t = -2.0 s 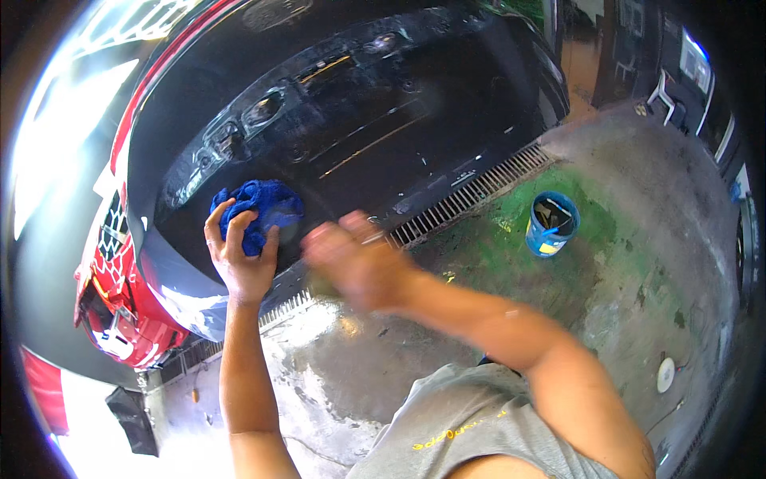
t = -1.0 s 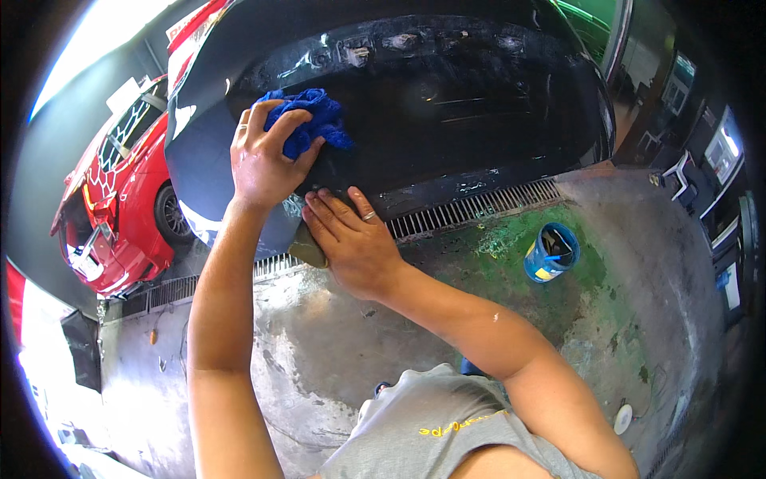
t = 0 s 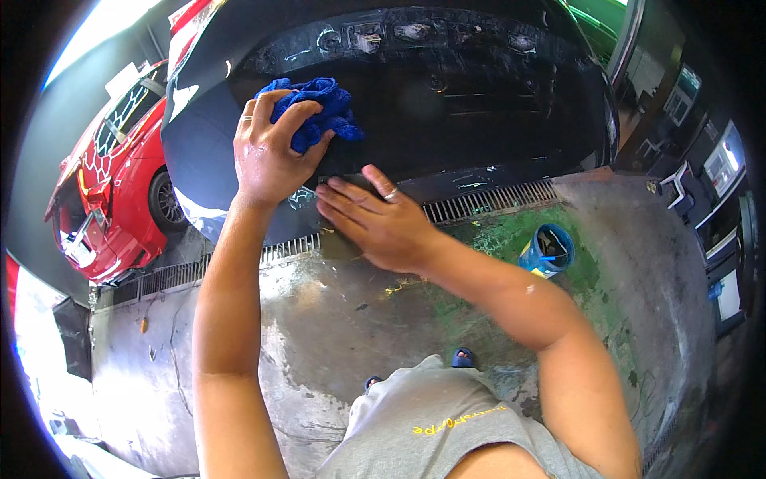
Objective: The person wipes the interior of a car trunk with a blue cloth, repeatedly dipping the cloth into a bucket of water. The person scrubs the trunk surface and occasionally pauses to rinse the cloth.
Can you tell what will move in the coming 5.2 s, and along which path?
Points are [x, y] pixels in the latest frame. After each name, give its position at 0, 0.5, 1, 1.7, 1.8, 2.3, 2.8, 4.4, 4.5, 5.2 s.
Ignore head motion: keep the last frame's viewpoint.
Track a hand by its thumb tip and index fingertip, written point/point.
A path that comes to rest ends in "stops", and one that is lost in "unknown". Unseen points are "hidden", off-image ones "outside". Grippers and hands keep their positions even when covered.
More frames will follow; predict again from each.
blue microfiber cloth: [311, 110] [308, 113] [317, 110] [317, 114] [319, 112] [356, 116] [415, 102] [446, 99] [443, 100] [484, 111]
dark sandpaper sheet: [337, 232] [381, 233] [440, 222] [507, 193] [436, 214] [460, 200] [407, 208] [422, 215] [455, 197] [554, 171]
left hand: [324, 130]/[314, 105] [321, 131]/[313, 107] [329, 129]/[321, 104] [320, 131]/[312, 108] [322, 130]/[314, 106] [360, 136]/[351, 119] [418, 122]/[412, 106] [444, 120]/[437, 104] [444, 121]/[436, 105] [487, 129]/[479, 116]
right hand: [368, 231]/[335, 206] [397, 225]/[358, 214] [452, 212]/[418, 199] [508, 212]/[515, 167] [441, 226]/[444, 187] [454, 209]/[473, 171] [410, 230]/[417, 187] [444, 217]/[445, 173] [471, 207]/[477, 167] [540, 178]/[556, 154]

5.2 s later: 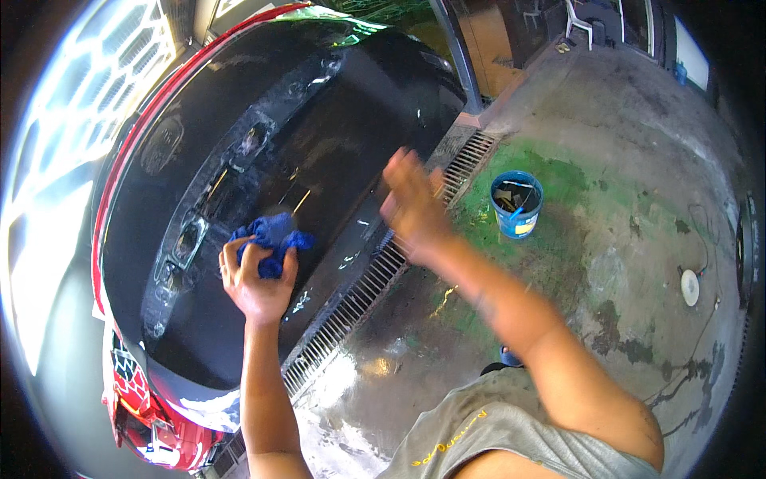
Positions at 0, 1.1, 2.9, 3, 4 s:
blue microfiber cloth: [268, 243] [273, 244] [174, 356] [174, 358] [183, 388]
dark sandpaper sheet: [393, 198] [355, 274] [285, 380] [281, 381] [461, 393]
left hand: [285, 251]/[266, 255] [284, 260]/[262, 234] [195, 365]/[177, 362] [195, 366]/[177, 362] [201, 401]/[186, 397]
right hand: [384, 218]/[380, 180] [375, 271]/[347, 242] [298, 377]/[266, 383] [293, 383]/[262, 388] [443, 397]/[455, 385]

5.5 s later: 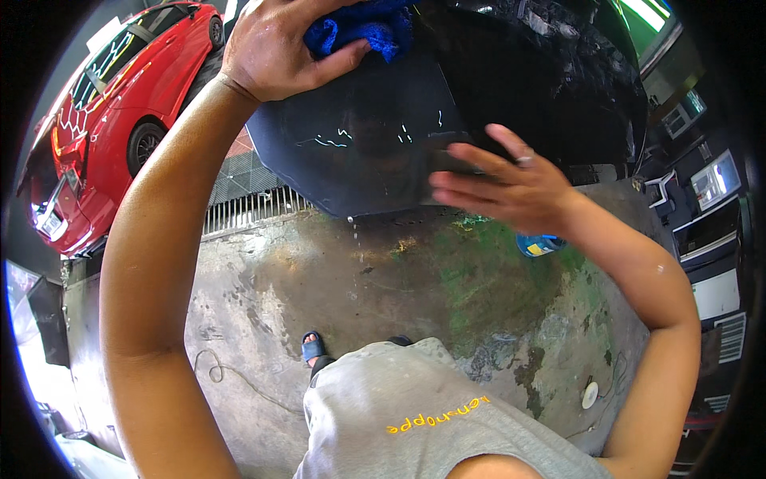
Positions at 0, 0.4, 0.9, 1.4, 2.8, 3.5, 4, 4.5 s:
blue microfiber cloth: [363, 26] [376, 29] [367, 16] outside outside outside outside outside
dark sandpaper sheet: [452, 171] [457, 188] [341, 185] [365, 202] [337, 176] [275, 5] outside [253, 4]
left hand: [350, 47]/outside [356, 48]/outside [369, 42]/outside outside outside outside outside outside
right hand: [474, 200]/[434, 192] [459, 213]/[417, 205] [372, 227]/[338, 198] [347, 233]/[321, 191] [298, 220]/[300, 165] [252, 71]/[263, 20] [236, 48]/[256, 8] [232, 51]/[248, 9]

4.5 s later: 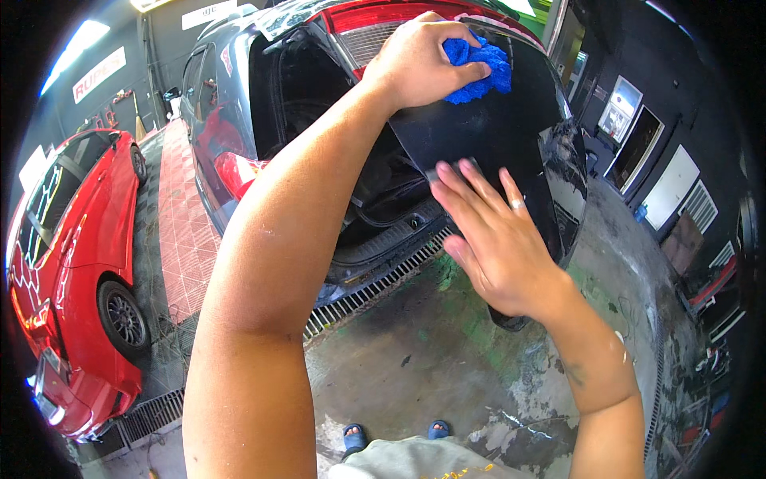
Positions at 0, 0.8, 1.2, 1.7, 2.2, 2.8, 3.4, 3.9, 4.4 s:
blue microfiber cloth: [476, 67] [483, 74] [482, 75] [477, 76] [471, 79] [475, 84] [467, 86] [455, 116] [450, 119]
dark sandpaper sheet: [452, 177] [437, 138] [429, 127] [442, 153] [495, 260] [497, 277] [554, 346] [507, 315] [478, 298]
left hand: [486, 75]/[473, 45] [491, 81]/[478, 49] [488, 77]/[480, 53] [485, 84]/[475, 54] [474, 82]/[471, 55] [475, 84]/[475, 56] [466, 104]/[465, 73] [464, 122]/[475, 97] [475, 126]/[485, 95]
right hand: [442, 234]/[436, 178] [436, 200]/[427, 147] [428, 193]/[419, 138] [442, 224]/[434, 166] [478, 306]/[480, 254] [469, 323]/[475, 272] [548, 356]/[556, 329] [495, 346]/[491, 326] [475, 344]/[468, 322]

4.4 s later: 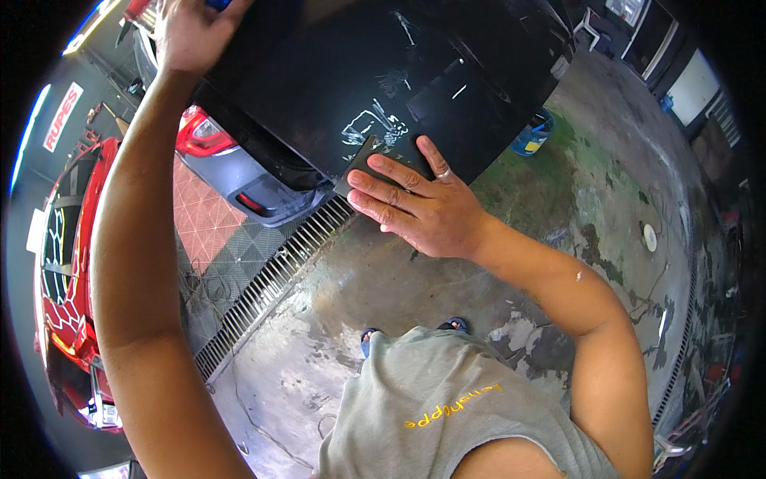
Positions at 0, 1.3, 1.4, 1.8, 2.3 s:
blue microfiber cloth: [217, 4] outside outside outside outside
dark sandpaper sheet: [381, 168] [519, 121] [525, 117] [536, 102] [518, 88]
left hand: outside outside outside [264, 5]/outside [256, 11]/outside
right hand: [397, 228]/[364, 201] [498, 134]/[519, 115] [498, 130]/[519, 112] [507, 119]/[524, 103] [508, 103]/[518, 86]

